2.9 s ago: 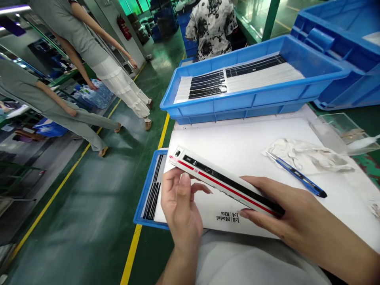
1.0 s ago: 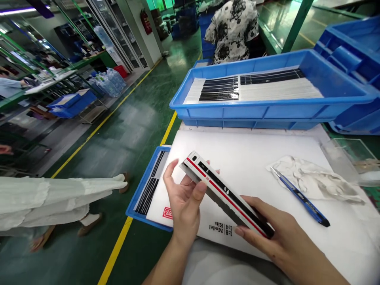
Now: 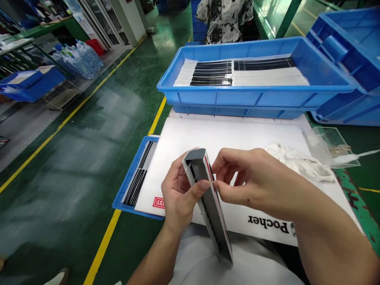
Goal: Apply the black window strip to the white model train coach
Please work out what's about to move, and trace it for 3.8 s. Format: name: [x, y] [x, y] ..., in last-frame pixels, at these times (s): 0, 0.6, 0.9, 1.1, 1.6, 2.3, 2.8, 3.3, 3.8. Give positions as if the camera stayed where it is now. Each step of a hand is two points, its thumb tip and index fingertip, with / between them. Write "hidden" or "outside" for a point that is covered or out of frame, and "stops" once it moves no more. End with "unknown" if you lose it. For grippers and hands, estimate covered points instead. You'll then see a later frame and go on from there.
white model train coach: [209, 204] [211, 202] [214, 203] [215, 201] [219, 201] [236, 199] [247, 198] [233, 197] [230, 203]
black window strip: [218, 202] [220, 200] [223, 199] [224, 194] [225, 191] [242, 187] [251, 178] [243, 172] [252, 182]
left hand: [208, 181]/[194, 154] [211, 179]/[199, 153] [216, 183]/[205, 154] [220, 185]/[204, 154] [218, 191]/[203, 157] [236, 183]/[216, 154] [243, 178]/[221, 153] [239, 185]/[226, 159] [242, 204]/[235, 180]
right hand: [218, 186]/[221, 187] [219, 186]/[224, 186] [225, 179]/[221, 185] [228, 182]/[222, 190] [229, 198]/[231, 192] [237, 195]/[249, 185] [250, 193]/[262, 184] [245, 186]/[252, 184] [244, 191]/[245, 190]

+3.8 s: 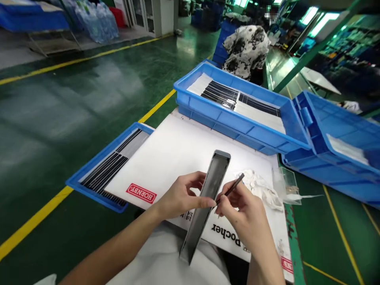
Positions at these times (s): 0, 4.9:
white model train coach: [206, 204] [196, 153]
black window strip: [229, 192] [257, 226]
right hand: [220, 198]/[221, 198] [254, 213]/[239, 186]

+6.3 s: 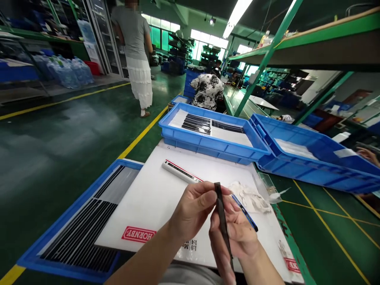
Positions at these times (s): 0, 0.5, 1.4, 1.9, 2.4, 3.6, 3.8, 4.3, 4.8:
black window strip: [224, 226] [247, 202] hidden [250, 219] [211, 216] [249, 201] [247, 205] [207, 207] [236, 206]
blue utility knife: [245, 212] [241, 209] [235, 205] [253, 203] [268, 185] [259, 161] [250, 166] [234, 184] [274, 164]
white cloth: [249, 197] [249, 197] [249, 197] [249, 197] [247, 194] [247, 192] [243, 200] [215, 192] [238, 181]
left hand: [217, 193]/[228, 198] [251, 160]/[265, 160] unknown
right hand: [225, 228]/[214, 222] [248, 200]/[227, 193] [240, 211]/[241, 203] [249, 207]/[251, 204] [253, 182]/[257, 192] [252, 166]/[244, 167] [243, 169]/[235, 173] [228, 187]/[217, 179] [251, 174]/[236, 167]

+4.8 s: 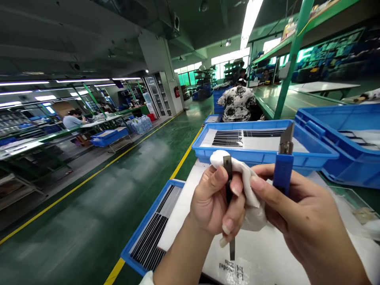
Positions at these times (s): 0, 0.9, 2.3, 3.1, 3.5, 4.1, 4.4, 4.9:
black window strip: [230, 206] [231, 223] [233, 222] [237, 202] [237, 193] [231, 199] [227, 208] [234, 238]
blue utility knife: [283, 170] [306, 169] [269, 207] [274, 191] [275, 195] [278, 194] [275, 200] [293, 218]
white cloth: [245, 188] [259, 200] [236, 216] [246, 184] [251, 172] [257, 168] [257, 177] [224, 225]
left hand: [220, 167]/[234, 193] [237, 191]/[243, 207] [233, 220]/[235, 247] [229, 181]/[237, 193] [228, 167]/[232, 188] [218, 154]/[230, 182] [219, 156]/[227, 191] [237, 240]/[240, 245]
right hand: [251, 181]/[246, 176] [264, 177]/[265, 179] [245, 206]/[249, 219] [264, 187]/[258, 193] [265, 191]/[260, 197] [266, 191]/[262, 198] [275, 191]/[262, 199] [284, 223]/[270, 209]

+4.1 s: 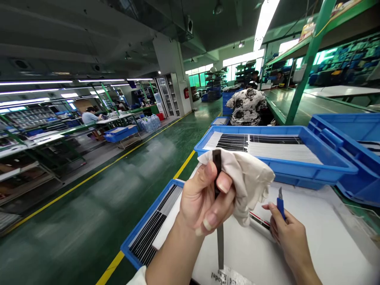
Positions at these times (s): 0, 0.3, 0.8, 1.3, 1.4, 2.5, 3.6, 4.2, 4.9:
black window strip: [219, 210] [210, 220] [222, 250] [241, 264] [242, 262] [227, 204] [262, 260] [194, 232] [203, 246]
blue utility knife: [280, 207] [277, 212] [292, 237] outside outside [263, 216] [340, 274] [220, 236] [236, 259]
white cloth: [246, 180] [241, 188] [213, 234] [248, 248] [244, 247] [222, 192] [251, 234] [189, 215] [195, 224]
left hand: [210, 161]/[222, 191] [206, 165]/[214, 201] [225, 253]/[228, 258] outside/[266, 263] [256, 280]/[262, 262] [228, 207]/[232, 203] [303, 278]/[277, 250] [202, 243]/[207, 230] [213, 261]/[214, 241]
right hand: [268, 202]/[263, 209] [277, 203]/[263, 210] [280, 241]/[267, 223] outside outside/[269, 257] [235, 204]/[237, 221] outside/[272, 250] [200, 237]/[188, 221] [209, 259]/[195, 227]

